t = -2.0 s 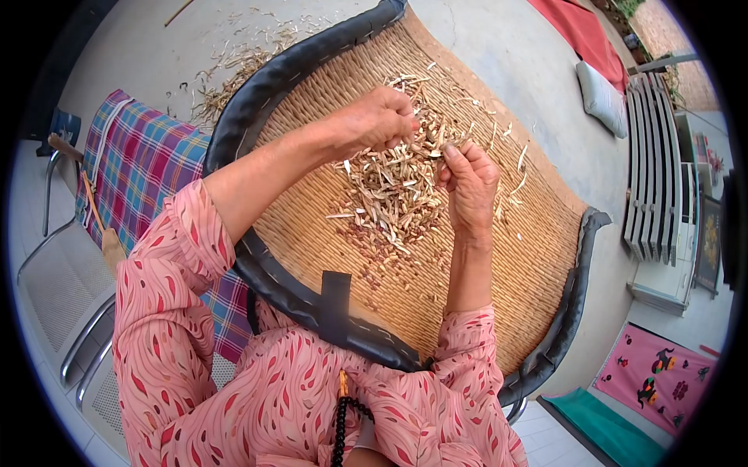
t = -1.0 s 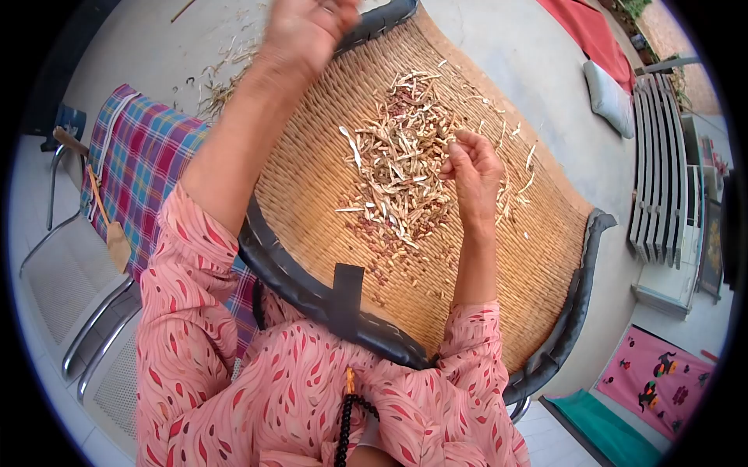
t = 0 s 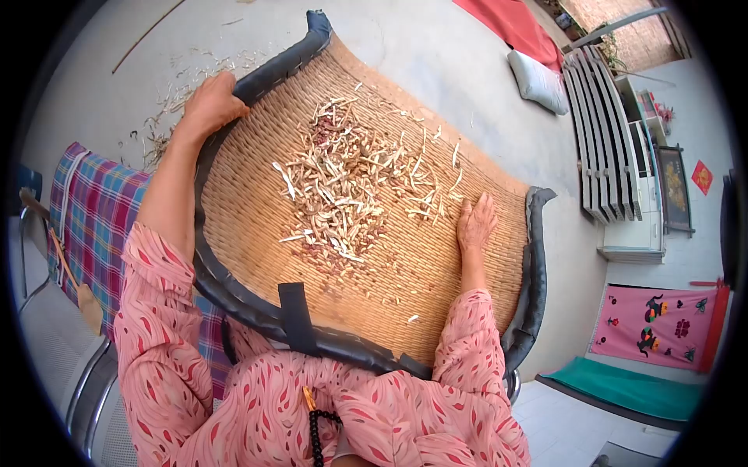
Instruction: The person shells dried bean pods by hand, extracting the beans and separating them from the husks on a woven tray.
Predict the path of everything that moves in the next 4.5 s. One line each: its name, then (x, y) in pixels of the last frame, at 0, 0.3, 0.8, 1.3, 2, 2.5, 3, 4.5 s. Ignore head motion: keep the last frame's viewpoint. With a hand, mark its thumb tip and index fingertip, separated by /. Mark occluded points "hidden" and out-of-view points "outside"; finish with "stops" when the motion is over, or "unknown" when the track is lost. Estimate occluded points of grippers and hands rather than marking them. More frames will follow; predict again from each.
woven tray with black rim: (368, 212) (379, 206) (358, 199) (354, 203) (356, 212) stops
pile of dried pods and beans: (337, 184) (352, 179) (340, 172) (338, 168) (327, 176) (317, 185) (317, 212) (315, 223)
left hand: (245, 109)/(226, 95) (243, 108)/(226, 95) (237, 114)/(222, 105) (236, 115)/(220, 107) (236, 113)/(224, 101) (237, 113)/(221, 104) (239, 110)/(223, 101) (308, 111)/(312, 107)
right hand: (466, 198)/(485, 190) (400, 165)/(418, 145) (437, 131)/(451, 122) (298, 207)/(293, 182) (280, 248)/(278, 210) (276, 248)/(269, 216) (361, 189)/(360, 190) (315, 219)/(323, 216)

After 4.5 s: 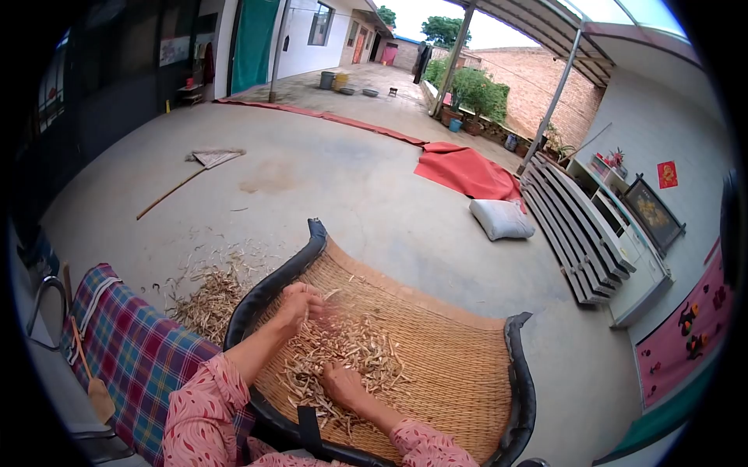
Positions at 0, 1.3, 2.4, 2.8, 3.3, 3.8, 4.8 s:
small handful of empty husks: (309, 304) (338, 324) (318, 310) (324, 310) (335, 317) stops
left hand: (315, 298)/(317, 295) (344, 337)/(344, 339) (322, 291)/(325, 302) (327, 306)/(330, 312) (346, 325)/(341, 329) (342, 326)/(340, 328) (340, 324)/(333, 330)
right hand: (326, 375)/(332, 373) (352, 330)/(356, 331) (334, 360)/(340, 361) (336, 353)/(339, 358) (344, 335)/(343, 337) stops

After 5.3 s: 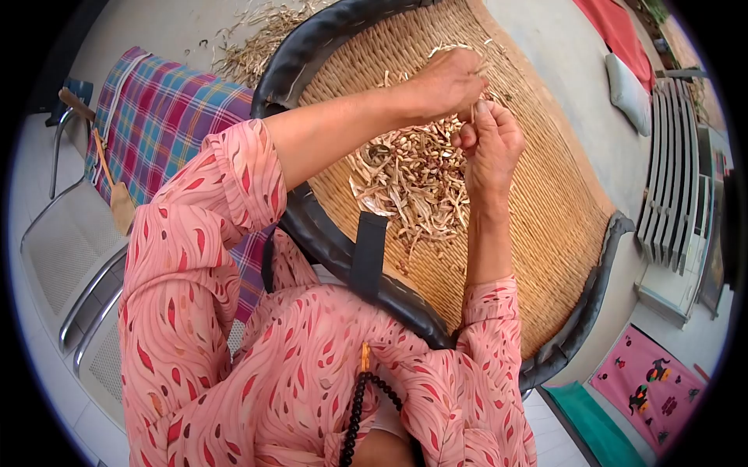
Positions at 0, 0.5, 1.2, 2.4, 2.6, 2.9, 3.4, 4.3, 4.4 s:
pile of dried pods and beans: (416, 173) (416, 173) (416, 173) (416, 173) (416, 173) (416, 173) (416, 173) (437, 150) (441, 148)
small handful of empty husks: (479, 72) (464, 50) (471, 71) (479, 77) (481, 75) (482, 73) outside hidden hidden
left hand: (488, 82)/(468, 90) (472, 52)/(470, 59) (486, 97)/(479, 96) (481, 112)/(487, 105) (484, 110)/(490, 103) (484, 107)/(492, 101) outside (379, 11)/(371, 0) (379, 11)/(372, 1)
right hand: (482, 103)/(474, 104) (377, 168)/(385, 163) (484, 122)/(486, 112) (490, 129)/(485, 138) (499, 126)/(488, 133) (503, 124)/(489, 129) (466, 112)/(464, 110) (453, 198)/(458, 163) (429, 239)/(417, 208)

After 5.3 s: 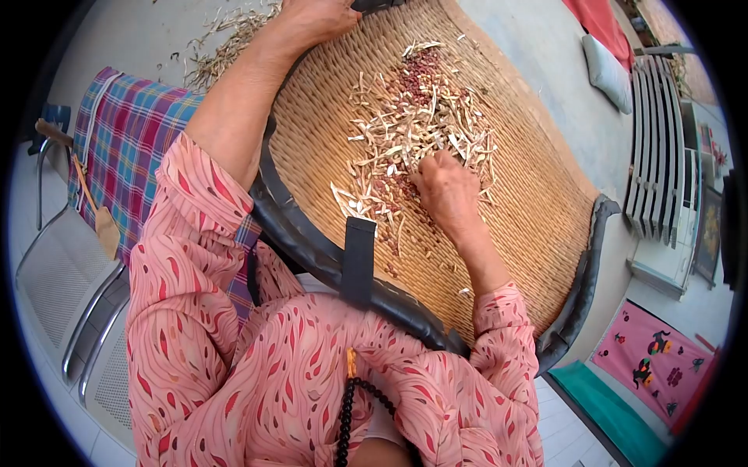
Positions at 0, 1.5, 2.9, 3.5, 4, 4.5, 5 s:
pile of dried pods and beans: (415, 138) (406, 152) stops
bunch of husks with a long stalk: hidden hidden (456, 73) (423, 4) (450, 37) (456, 48) (455, 77)
left hand: (348, 14)/(339, 4) (444, 103)/(429, 99) (463, 84)/(447, 90) (433, 21)/(439, 29) (451, 44)/(435, 55) (453, 56)/(437, 62) (451, 82)/(437, 90)
right hand: (424, 171)/(432, 180) (452, 124)/(441, 132) (444, 126)/(436, 128) (422, 134)/(414, 129) (425, 138)/(426, 138) (412, 137)/(414, 140) (444, 124)/(438, 129)

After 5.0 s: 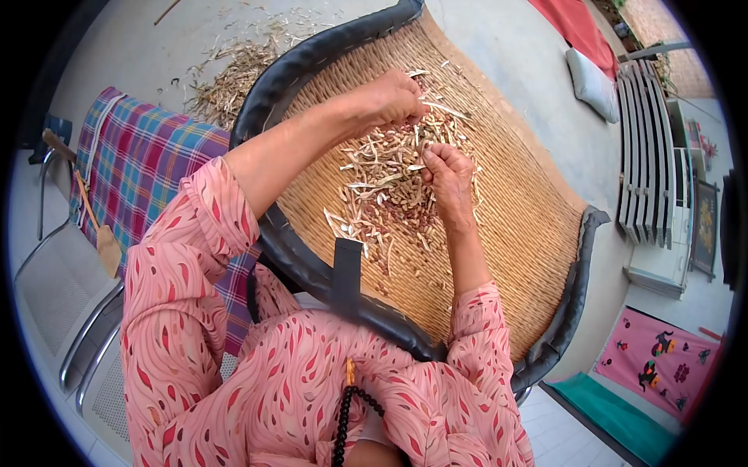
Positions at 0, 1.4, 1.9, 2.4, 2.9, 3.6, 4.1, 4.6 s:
bunch of husks with a long stalk: (432, 106) (426, 56) (454, 37) (409, 65) (443, 130) (438, 122) (440, 123) (446, 128)
pale dried bean pod: hidden hidden hidden (419, 159) (452, 138) (450, 139) (450, 138) (447, 144)
left hand: (429, 111)/(417, 119) (422, 65)/(421, 82) (458, 54)/(459, 63) (408, 80)/(413, 87) (446, 142)/(439, 149) (441, 146)/(436, 141) (444, 149)/(437, 143) (436, 144)/(426, 141)
right hand: (425, 150)/(421, 155) (398, 154)/(394, 156) (403, 174)/(401, 174) (417, 158)/(420, 163) (456, 137)/(452, 136) (448, 141)/(443, 149) (457, 141)/(448, 148) (448, 149)/(443, 160)

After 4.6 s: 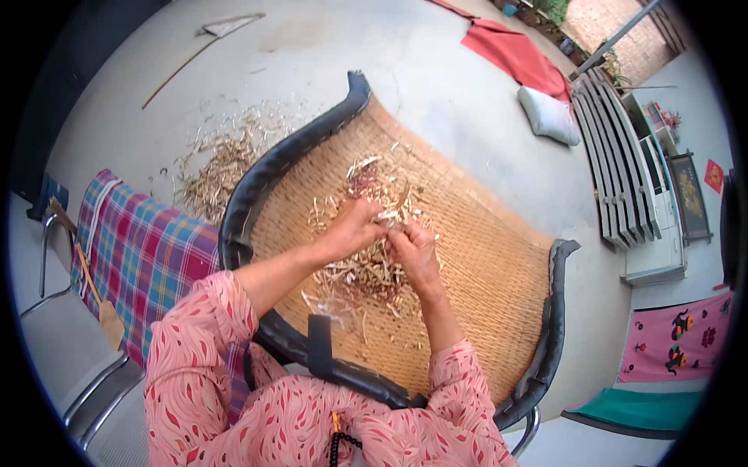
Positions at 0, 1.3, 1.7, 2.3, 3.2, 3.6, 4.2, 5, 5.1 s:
bunch of husks with a long stalk: (389, 214) (388, 208) (387, 205) (381, 203) (378, 188) (384, 199) (383, 201) (363, 184) (362, 187)
left hand: (383, 228)/(374, 228) (389, 225)/(388, 225) (397, 222)/(392, 225) (387, 227)/(386, 224) (389, 211)/(389, 205) (389, 222)/(391, 215) (397, 218)/(392, 219) (379, 195)/(378, 203) (378, 203)/(378, 209)
right hand: (393, 231)/(391, 241) (399, 226)/(395, 228) (404, 226)/(402, 230) (394, 225)/(391, 227) (391, 223)/(385, 225) (396, 227)/(391, 226) (392, 227)/(385, 230) (439, 247)/(443, 253) (436, 245)/(438, 250)

